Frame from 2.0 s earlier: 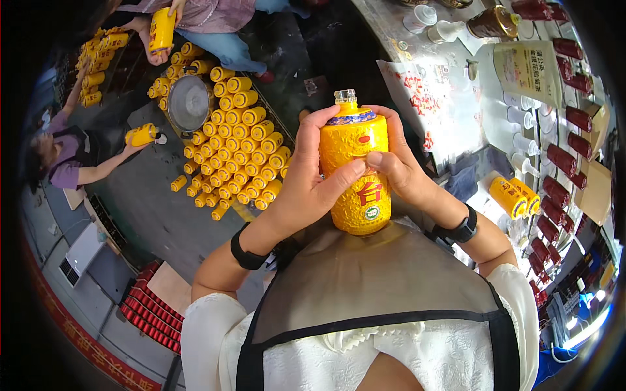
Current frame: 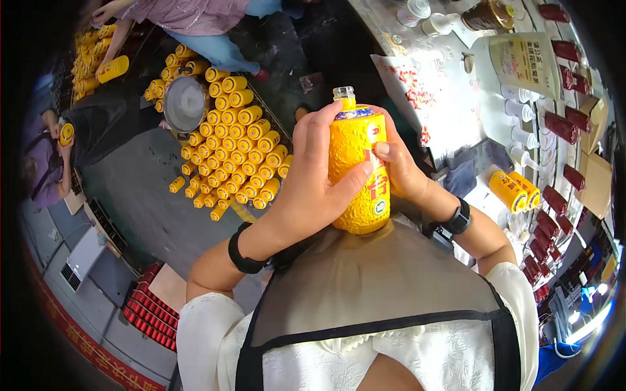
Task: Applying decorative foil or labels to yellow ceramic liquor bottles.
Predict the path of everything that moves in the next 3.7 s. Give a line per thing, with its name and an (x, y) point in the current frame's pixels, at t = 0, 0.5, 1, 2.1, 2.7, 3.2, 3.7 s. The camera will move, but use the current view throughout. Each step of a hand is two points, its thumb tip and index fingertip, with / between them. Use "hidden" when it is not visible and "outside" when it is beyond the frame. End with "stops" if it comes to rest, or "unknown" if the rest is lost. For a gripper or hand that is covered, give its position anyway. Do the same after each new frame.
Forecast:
yellow ceramic liquor bottle: (358, 166) (356, 166) (355, 163) (354, 163) (349, 166) (349, 166) (345, 170)
left hand: (363, 164)/(342, 106) (358, 154)/(339, 108) (344, 151)/(336, 107) (361, 144)/(337, 104) (359, 138)/(329, 108) (353, 142)/(329, 112) (347, 153)/(327, 119)
right hand: (376, 143)/(358, 110) (373, 146)/(360, 108) (371, 144)/(361, 105) (370, 141)/(362, 108) (361, 149)/(355, 112) (361, 147)/(353, 115) (355, 148)/(345, 122)

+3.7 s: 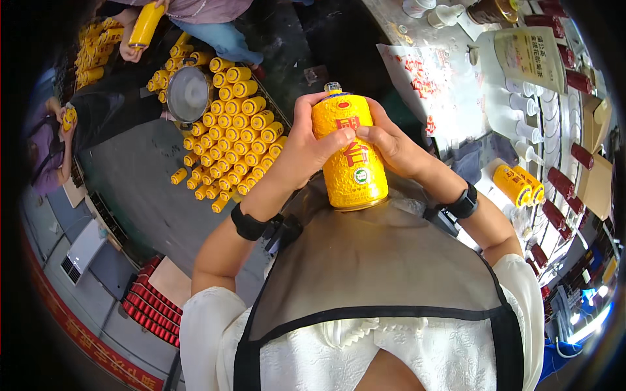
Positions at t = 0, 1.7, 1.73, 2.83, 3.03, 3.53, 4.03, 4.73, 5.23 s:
yellow ceramic liquor bottle: (349, 150) (348, 147) (347, 147) (350, 144) (350, 142) (352, 140) (349, 141) (347, 137) (350, 112)
left hand: (351, 130)/(331, 98) (348, 131)/(326, 90) (348, 130)/(325, 89) (348, 130)/(329, 83) (347, 128)/(328, 83) (355, 127)/(331, 84) (349, 119)/(329, 87) (339, 103)/(332, 92) (346, 81)/(335, 61)
right hand: (360, 126)/(349, 104) (354, 135)/(356, 89) (354, 135)/(355, 89) (357, 122)/(360, 87) (364, 118)/(359, 87) (370, 119)/(362, 83) (364, 112)/(356, 90) (348, 103)/(346, 101) (354, 81)/(354, 69)

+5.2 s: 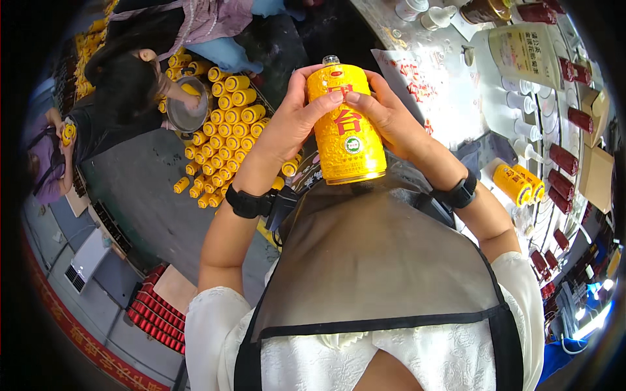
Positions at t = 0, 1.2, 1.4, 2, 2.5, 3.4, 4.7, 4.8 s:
yellow ceramic liquor bottle: (345, 122) (342, 90) (344, 77) (352, 77) (359, 69) (359, 67) (359, 87) (356, 87)
left hand: (339, 92)/(329, 71) (336, 123)/(297, 61) (352, 151)/(313, 78) (329, 146)/(316, 79) (340, 133)/(328, 84) (351, 138)/(326, 80) (336, 47)/(347, 42) (327, 45)/(340, 41)
right hand: (348, 92)/(349, 78) (332, 109)/(365, 46) (329, 95)/(369, 35) (343, 89)/(371, 38) (374, 73)/(360, 51) (382, 73)/(361, 55) (392, 90)/(365, 75) (390, 90)/(363, 76)

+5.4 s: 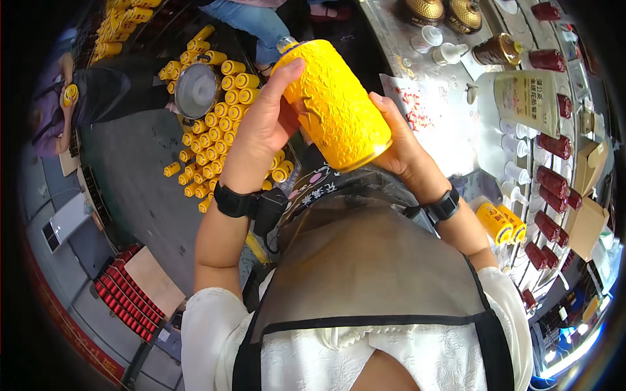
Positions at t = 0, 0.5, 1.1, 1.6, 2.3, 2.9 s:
yellow ceramic liquor bottle: (331, 104) (307, 85) (315, 82) (323, 85) (375, 95) (460, 136)
left hand: (298, 61)/(310, 56) (273, 51)/(288, 51) (274, 57)/(292, 44) (290, 51)/(300, 49) (371, 58)/(364, 58) (442, 156)/(463, 93)
right hand: (372, 95)/(339, 97) (364, 106)/(344, 87) (385, 88)/(334, 94) (391, 89)/(334, 102) (427, 116)/(374, 119) (470, 139)/(486, 125)

